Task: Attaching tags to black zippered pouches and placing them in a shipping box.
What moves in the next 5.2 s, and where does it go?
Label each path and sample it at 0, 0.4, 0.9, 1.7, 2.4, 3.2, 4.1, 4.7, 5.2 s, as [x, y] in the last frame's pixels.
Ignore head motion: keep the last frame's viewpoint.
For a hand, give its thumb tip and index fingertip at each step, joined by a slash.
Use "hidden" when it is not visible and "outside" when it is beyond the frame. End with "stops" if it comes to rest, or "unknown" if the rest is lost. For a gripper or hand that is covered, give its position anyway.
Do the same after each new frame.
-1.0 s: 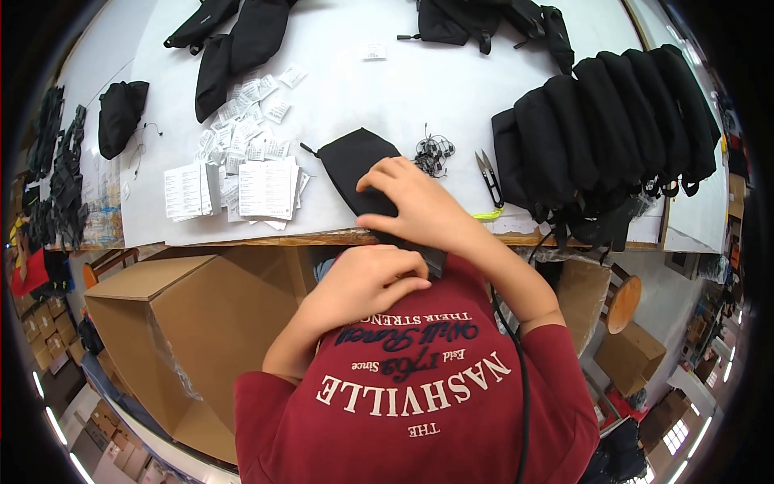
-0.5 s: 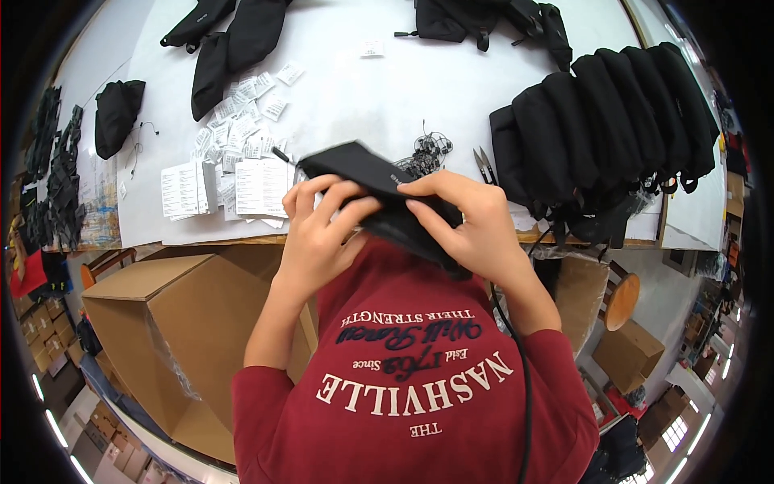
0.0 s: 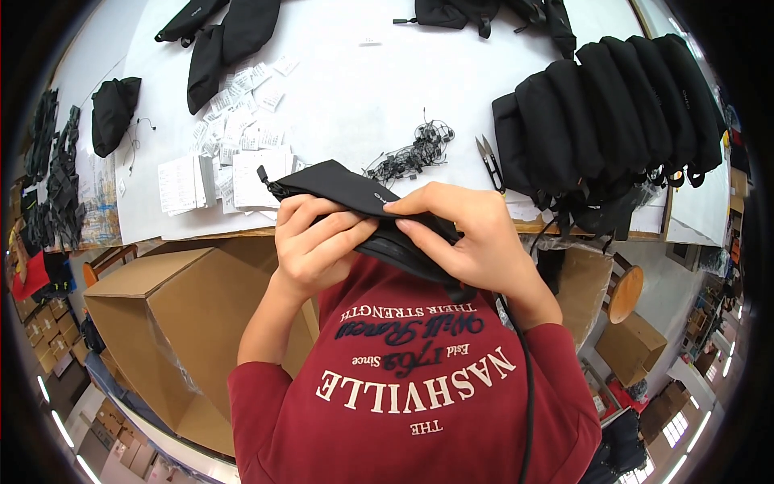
black zippered pouch: [369, 215] [379, 245] [330, 224] [390, 256] [391, 203] [389, 209] [345, 138] [339, 137] [350, 153]
black and white card tag: hidden hidden [444, 228] [457, 133] [443, 141] hidden hidden hidden hidden
left hand: [355, 232]/[369, 221] [359, 264]/[362, 248] [311, 232]/[307, 221] [380, 284]/[383, 266] [377, 235]/[370, 215] [287, 101]/[271, 87] [336, 151]/[337, 130] [321, 139]/[322, 122] [345, 161]/[338, 143]
right hand: [410, 224]/[401, 206] [395, 243]/[380, 221] [443, 247]/[445, 235] [466, 120]/[444, 135] [452, 140]/[472, 165] [420, 236]/[433, 220] [388, 184]/[392, 154] [396, 189]/[408, 142] [427, 200]/[424, 154]

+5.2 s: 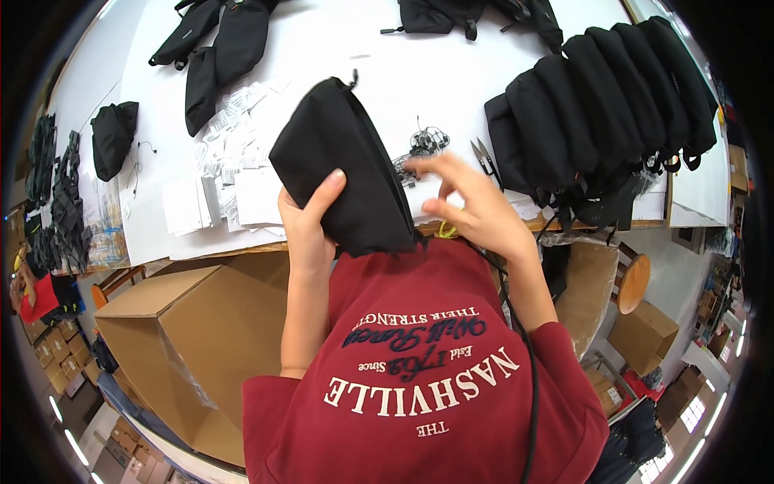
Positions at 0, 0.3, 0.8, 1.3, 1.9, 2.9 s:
black zippered pouch: [345, 167] [380, 203] [388, 223] [347, 188] [375, 159] [373, 212]
left hand: [340, 175]/[333, 158] [378, 212]/[371, 187] [368, 198]/[386, 177] [306, 101]/[331, 114] [293, 124]/[316, 113] [298, 217]/[313, 201]
right hand: [423, 206]/[417, 162] [429, 157]/[437, 138] [424, 171]/[429, 162] [385, 239]/[379, 231] [414, 186]/[421, 138] [438, 200]/[432, 180]

